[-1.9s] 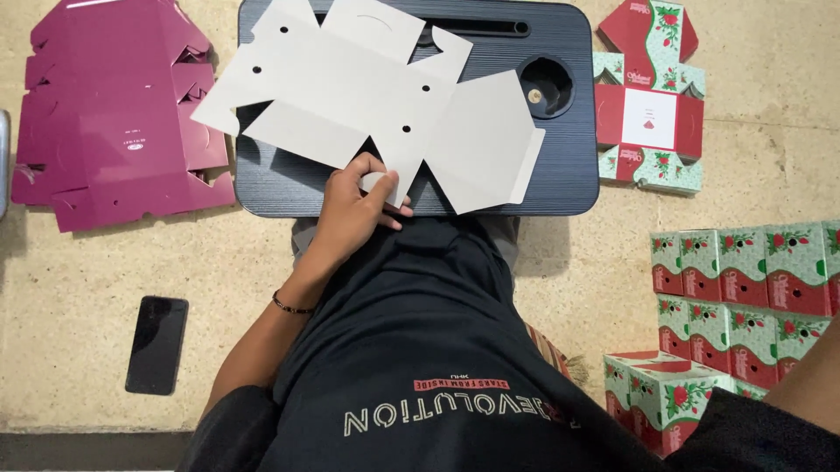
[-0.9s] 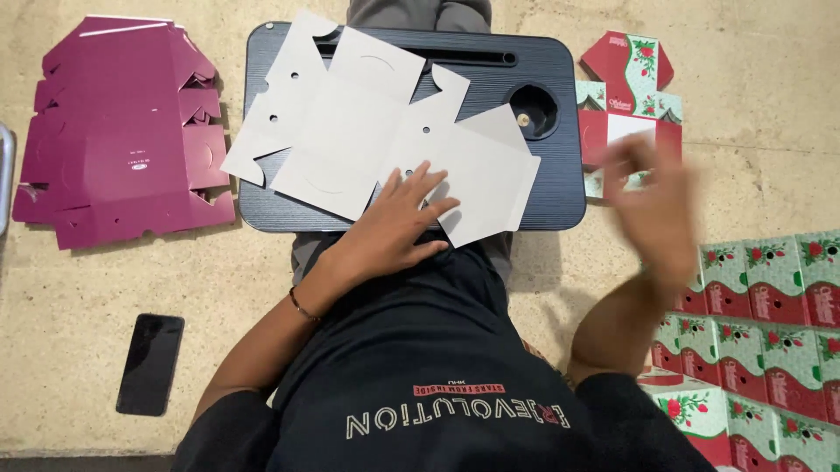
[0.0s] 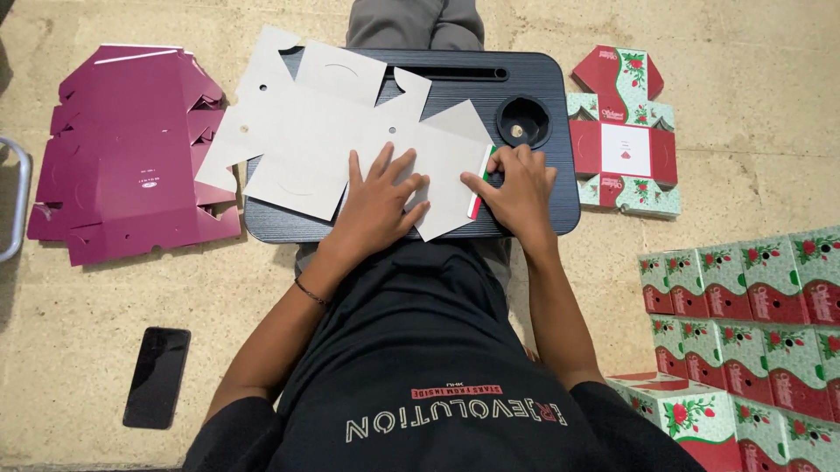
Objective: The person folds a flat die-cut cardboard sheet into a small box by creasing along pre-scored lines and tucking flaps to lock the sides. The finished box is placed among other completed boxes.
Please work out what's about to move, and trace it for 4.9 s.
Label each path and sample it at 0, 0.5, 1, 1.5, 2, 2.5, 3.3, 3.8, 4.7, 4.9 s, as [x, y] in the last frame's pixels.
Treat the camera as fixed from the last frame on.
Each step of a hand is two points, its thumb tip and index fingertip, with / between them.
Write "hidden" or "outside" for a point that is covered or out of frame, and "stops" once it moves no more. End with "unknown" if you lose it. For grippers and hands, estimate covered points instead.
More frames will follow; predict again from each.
die-cut cardboard box blank, red and green floral with white back: [352, 135] [343, 133] [338, 127] stops
left hand: [429, 204]/[426, 183] [426, 200]/[433, 179] [446, 225]/[437, 182] [432, 211]/[440, 183] stops
right hand: [464, 178]/[493, 175] [464, 198]/[490, 146] [461, 174]/[487, 150] [448, 199]/[476, 137] [438, 215]/[469, 146] [442, 213]/[469, 145] [465, 169]/[496, 121] [447, 199]/[469, 133] [466, 164]/[478, 124] [441, 204]/[462, 134]

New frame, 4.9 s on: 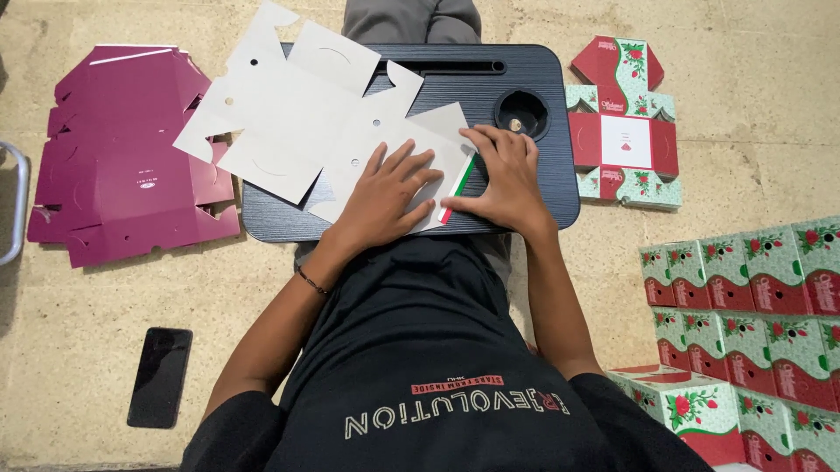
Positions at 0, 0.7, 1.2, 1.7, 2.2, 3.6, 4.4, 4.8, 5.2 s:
die-cut cardboard box blank, red and green floral with white back: [333, 125] [337, 125] [348, 129] [363, 125] [374, 129] stops
left hand: [433, 203]/[439, 177] [446, 187]/[440, 198] [456, 218]/[456, 189] [352, 126]/[354, 103] [391, 167]/[375, 137] [411, 188]/[394, 139] stops
right hand: [440, 201]/[460, 129] [465, 174]/[483, 125] [464, 177]/[488, 130] [441, 183]/[453, 139] [424, 198]/[434, 167] [446, 175]/[468, 126] [454, 170]/[479, 121] [460, 162]/[487, 114] [414, 214]/[437, 149]

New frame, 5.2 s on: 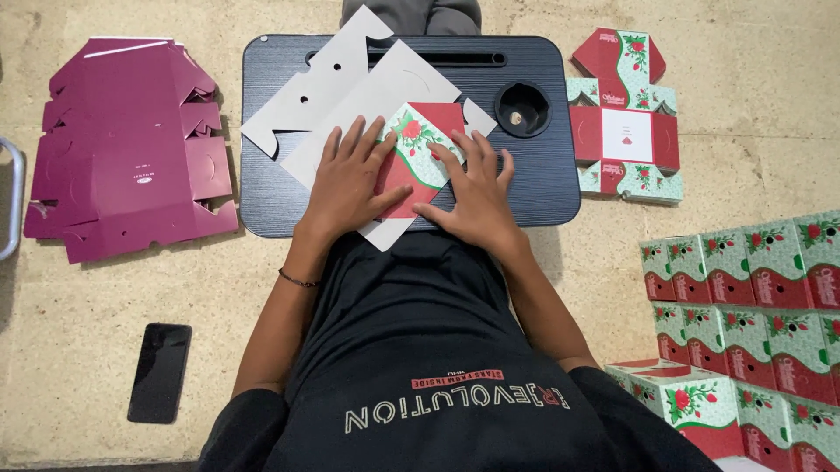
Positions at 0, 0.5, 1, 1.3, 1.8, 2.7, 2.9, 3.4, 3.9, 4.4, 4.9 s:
die-cut cardboard box blank, red and green floral with white back: [370, 122] [373, 121] [405, 117] [391, 114] [400, 129] [385, 131] [377, 129] stops
left hand: [411, 187]/[394, 135] [438, 208]/[406, 140] [393, 168]/[411, 163] [368, 142]/[373, 141] [336, 139]/[358, 139] [396, 172]/[400, 129] [383, 159]/[396, 132] [411, 177]/[410, 146] stops
right hand: [414, 209]/[437, 143] [456, 150]/[496, 102] [523, 118]/[543, 98] [512, 119]/[542, 98] [476, 153]/[509, 118] [413, 214]/[416, 184] [398, 221]/[398, 194] [430, 169]/[445, 158] [412, 175]/[439, 144] [424, 169]/[445, 137] [429, 157]/[449, 131]

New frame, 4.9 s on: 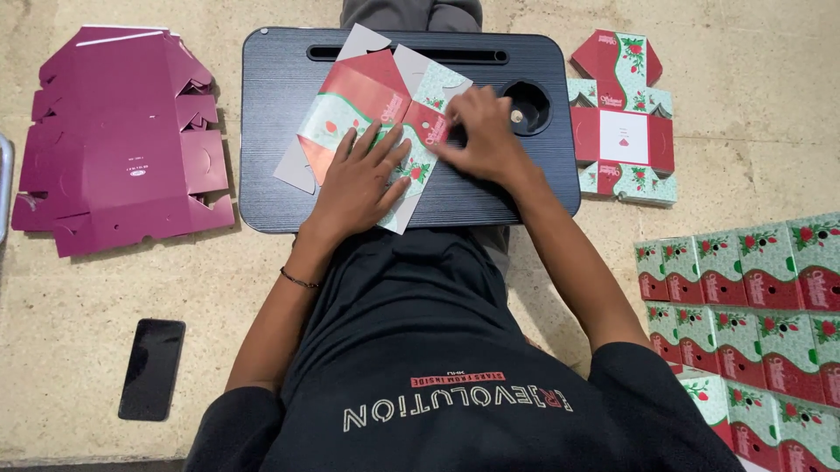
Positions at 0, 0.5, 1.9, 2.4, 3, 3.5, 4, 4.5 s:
die-cut cardboard box blank, red and green floral with white back: [375, 125] [375, 125] [386, 115] [418, 98] [405, 113] [403, 121] [384, 138] [375, 143]
left hand: [409, 178]/[410, 143] [409, 180]/[410, 142] [261, 96]/[272, 98] [284, 128]/[280, 127] [338, 147]/[339, 139] [330, 122]/[332, 96] [351, 121]/[330, 78] [389, 155]/[346, 97]
right hand: [429, 155]/[450, 130] [431, 138]/[453, 122] [478, 174]/[501, 129] [551, 131]/[550, 119] [384, 185]/[363, 155] [405, 178]/[400, 149] [406, 193]/[427, 153] [427, 173]/[448, 136]

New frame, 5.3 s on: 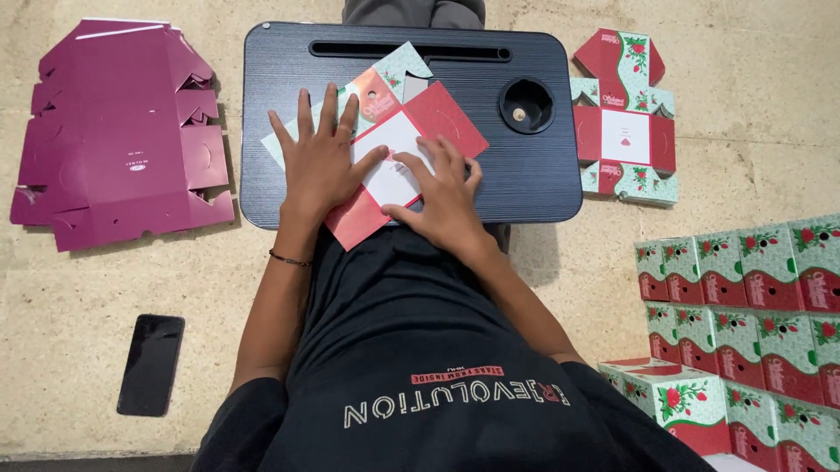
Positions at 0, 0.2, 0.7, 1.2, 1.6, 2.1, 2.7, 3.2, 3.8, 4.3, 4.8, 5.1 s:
die-cut cardboard box blank, red and green floral with white back: [378, 142] [376, 142] [378, 142] [378, 142] [377, 142] [377, 141] [403, 103] [431, 92] [443, 117] [428, 86] stops
left hand: [388, 149]/[354, 96] [388, 149]/[354, 95] [387, 148]/[353, 96] [387, 148]/[354, 95] [386, 148]/[353, 94] [349, 135]/[338, 82] [389, 49]/[392, 37] [494, 103]/[480, 36] [405, 223]/[399, 161] [411, 154]/[405, 125] [403, 153]/[402, 131] [409, 160]/[402, 130]
right hand: [388, 209]/[403, 155] [418, 190]/[437, 140] [390, 210]/[402, 156] [422, 184]/[440, 138] [407, 197]/[421, 146] [436, 162]/[459, 126] [445, 202]/[462, 122] [442, 196]/[504, 105] [528, 120]/[580, 97] [469, 135]/[479, 140] [418, 192]/[417, 176] [416, 195]/[419, 173]

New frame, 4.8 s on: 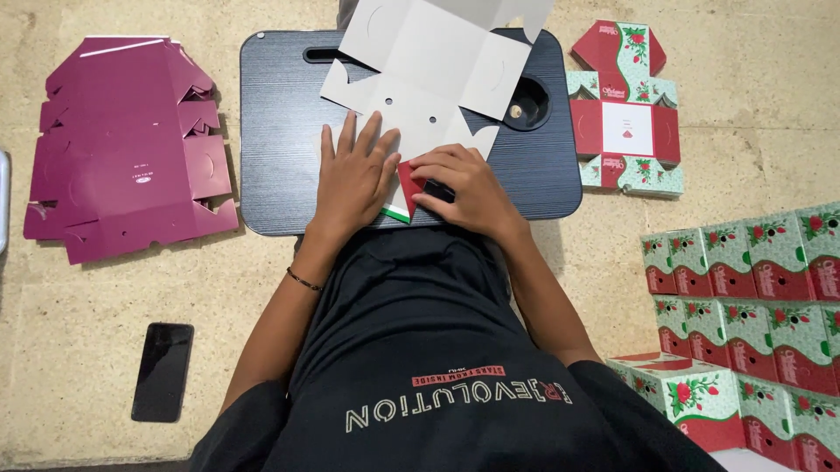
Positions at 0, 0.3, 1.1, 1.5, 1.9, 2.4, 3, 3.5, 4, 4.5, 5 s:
die-cut cardboard box blank, red and green floral with white back: [423, 89] [423, 89] [423, 88] [423, 88] [422, 87] [421, 88] [422, 87] [437, 106] stops
left hand: [397, 156]/[396, 134] [402, 163]/[395, 133] [410, 176]/[402, 141] [404, 170]/[403, 140] [405, 170]/[404, 141] [405, 170]/[404, 142] [412, 174]/[400, 143] [394, 211]/[394, 154] [397, 199]/[413, 154] [404, 189]/[420, 158] [410, 190]/[419, 159]
right hand: [413, 195]/[411, 178] [411, 197]/[414, 175] [415, 169]/[434, 117] [395, 210]/[409, 137] [410, 177]/[427, 123] [420, 163]/[434, 120] [430, 161]/[462, 112] [443, 160]/[451, 114] [424, 164]/[433, 122] [420, 172]/[438, 123] [426, 167]/[443, 120]

